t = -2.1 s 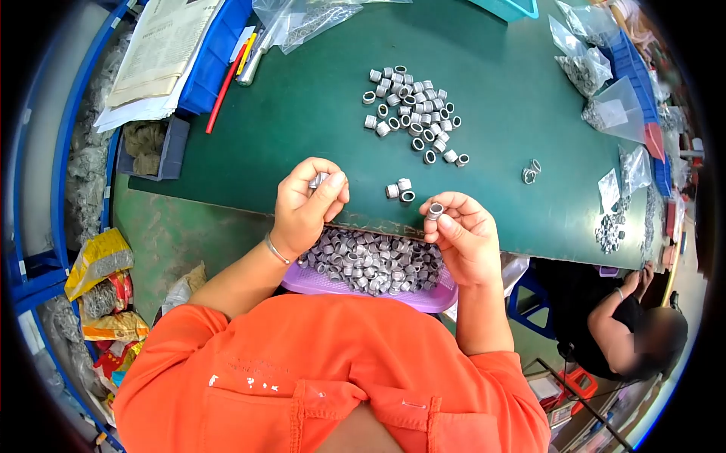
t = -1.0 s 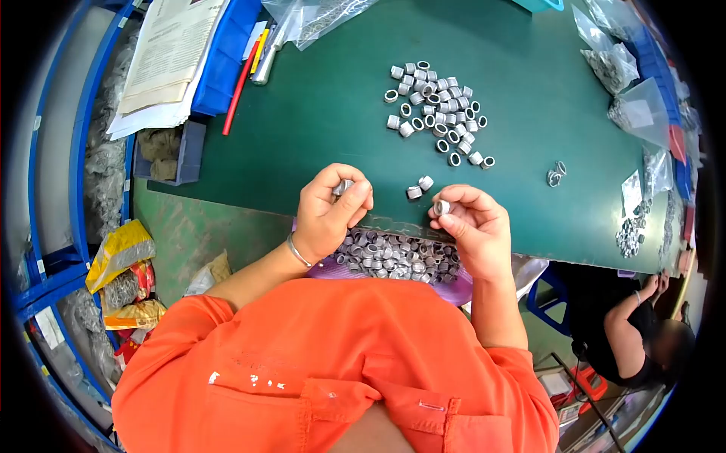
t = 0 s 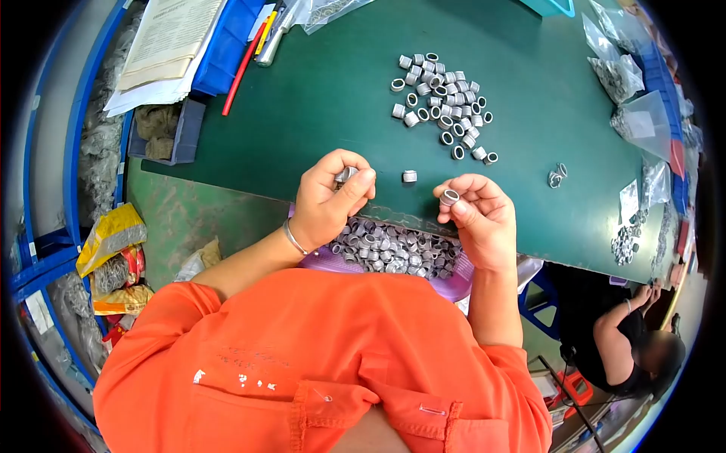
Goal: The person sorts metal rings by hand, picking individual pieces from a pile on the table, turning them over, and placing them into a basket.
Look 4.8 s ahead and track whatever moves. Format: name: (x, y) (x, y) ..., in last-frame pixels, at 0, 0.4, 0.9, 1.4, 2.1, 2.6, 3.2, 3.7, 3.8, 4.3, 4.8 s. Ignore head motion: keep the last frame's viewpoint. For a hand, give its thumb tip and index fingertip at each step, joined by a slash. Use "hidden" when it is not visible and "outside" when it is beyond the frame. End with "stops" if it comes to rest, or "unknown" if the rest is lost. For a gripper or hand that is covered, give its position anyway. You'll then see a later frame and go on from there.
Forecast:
silver metal ring: (410, 177) (410, 177) (431, 198) (445, 230) (458, 183) (462, 198) hidden hidden hidden hidden hidden
silver metal ring: (490, 159) (490, 159) (490, 159) (490, 159) (490, 159) (490, 159) (490, 159) (496, 155) (496, 157) (488, 183) hidden
right hand: (454, 201)/(454, 181) (414, 193)/(415, 173) (431, 210)/(449, 173) (457, 229)/(453, 215) (460, 187)/(459, 171) (464, 202)/(466, 186) (413, 238)/(408, 229) (494, 164)/(499, 155) (498, 164)/(502, 152) (482, 188)/(482, 170) (418, 149)/(406, 130)

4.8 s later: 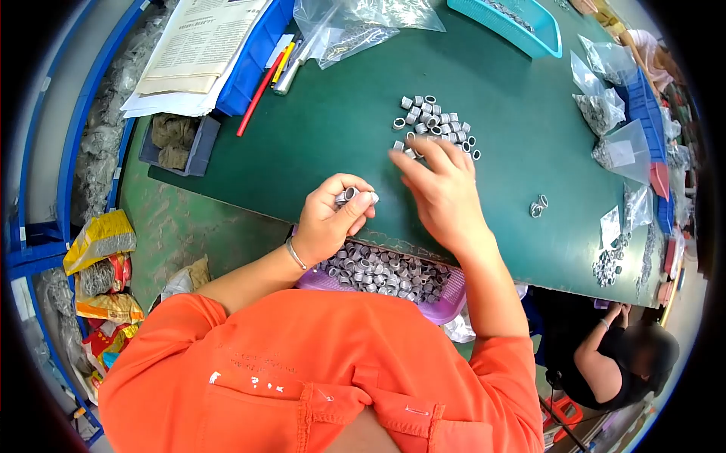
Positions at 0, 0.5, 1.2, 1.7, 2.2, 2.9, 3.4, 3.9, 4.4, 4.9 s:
silver metal ring: hidden (431, 191) (428, 192) (505, 157) hidden hidden hidden hidden hidden hidden
right hand: (415, 182)/(406, 165) (463, 203)/(461, 188) (433, 198)/(437, 189) (504, 162)/(508, 146) (619, 105)/(619, 101) unknown

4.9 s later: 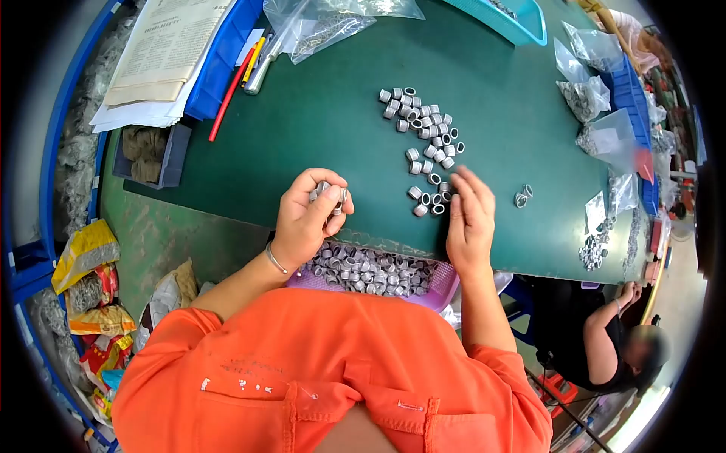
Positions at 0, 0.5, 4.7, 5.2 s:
silver metal ring: hidden hidden (441, 214) (440, 255)
right hand: (455, 199)/(453, 180) (451, 171)/(454, 160) (443, 221)/(446, 201) (444, 251)/(451, 245)

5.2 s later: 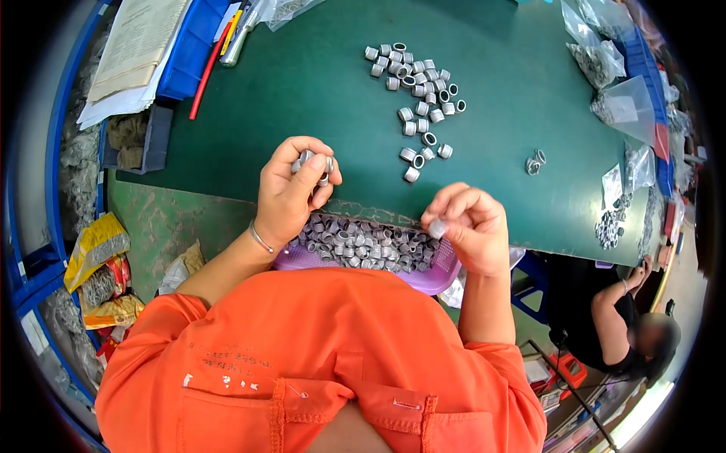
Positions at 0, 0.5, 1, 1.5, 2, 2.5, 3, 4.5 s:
handful of metal rings: (313, 165) (313, 166) (312, 165) (313, 165) (313, 165) (313, 165) hidden (341, 180)
silver metal ring: (445, 151) (450, 157) (424, 222) hidden hidden hidden hidden hidden
silver metal ring: (427, 153) (427, 153) (427, 153) (445, 168) (451, 170) hidden hidden hidden
silver metal ring: (411, 174) (411, 174) (411, 174) (411, 174) (411, 174) (411, 174) (424, 192) hidden
right hand: (442, 223)/(450, 215) (445, 166)/(451, 149) (445, 208)/(440, 206) (441, 176)/(443, 154) (460, 178)/(453, 156) (432, 218)/(431, 210) (426, 199)/(434, 175) (414, 152)/(419, 138)

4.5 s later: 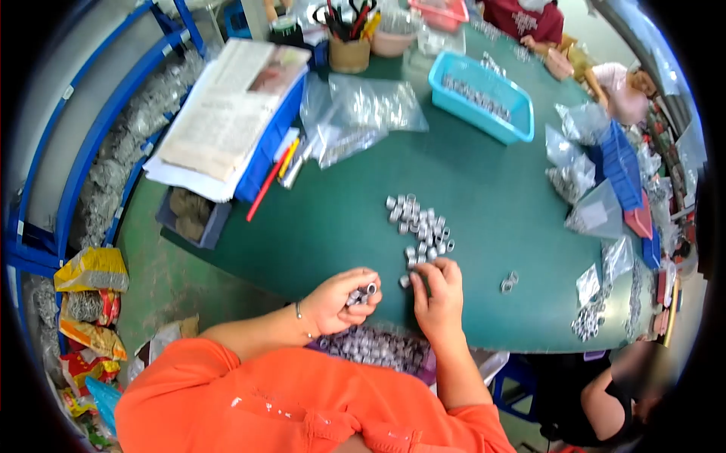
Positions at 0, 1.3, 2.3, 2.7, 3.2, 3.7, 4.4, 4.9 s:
pile of metal rings: (422, 226) (422, 226) (422, 236) (431, 262) (407, 278) (392, 273) (418, 275) (407, 272)
silver metal ring: hidden (426, 271) (434, 292) hidden hidden hidden hidden hidden
left hand: (369, 273)/(374, 284) (456, 66)/(458, 71) (425, 218)/(427, 187) (425, 292)/(449, 246) (410, 293)/(423, 257) (383, 288)/(398, 256) (395, 292)/(414, 272) (388, 285)/(393, 267)
right hand: (413, 280)/(417, 270) (428, 277)/(433, 267) (433, 298)/(446, 285) (448, 269)/(458, 247) (392, 303)/(425, 244) (405, 287)/(414, 267) (556, 300)/(561, 297) (420, 294)/(436, 260)

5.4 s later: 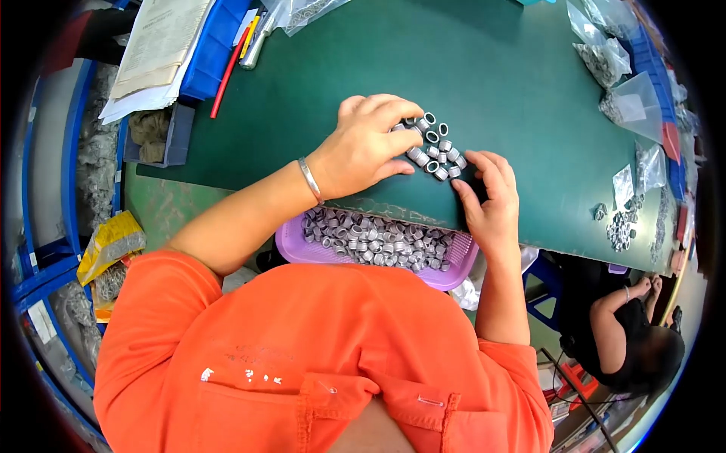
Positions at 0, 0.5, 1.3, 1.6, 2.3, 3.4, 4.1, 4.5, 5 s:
pile of metal rings: (422, 145) (415, 139) (402, 136) stops
silver metal ring: (454, 172) (468, 185) (460, 204) (461, 204) hidden hidden hidden hidden hidden
silver metal ring: hidden (453, 178) (453, 178) (453, 178) (453, 178) (453, 206) hidden hidden hidden
silver metal ring: hidden (440, 176) (440, 176) (440, 176) (440, 176) (440, 176) (440, 176) (433, 206) hidden
left hand: (405, 161)/(416, 142) (393, 160)/(399, 143) (341, 153)/(340, 148) (340, 153)/(339, 148) unknown
right hand: (466, 182)/(470, 159) (459, 191)/(482, 176) (463, 211)/(464, 197) (471, 210)/(464, 197) (448, 233)/(451, 226) (464, 209)/(456, 198) (446, 189)/(453, 178) (428, 210)/(453, 193) (444, 186)/(452, 173)

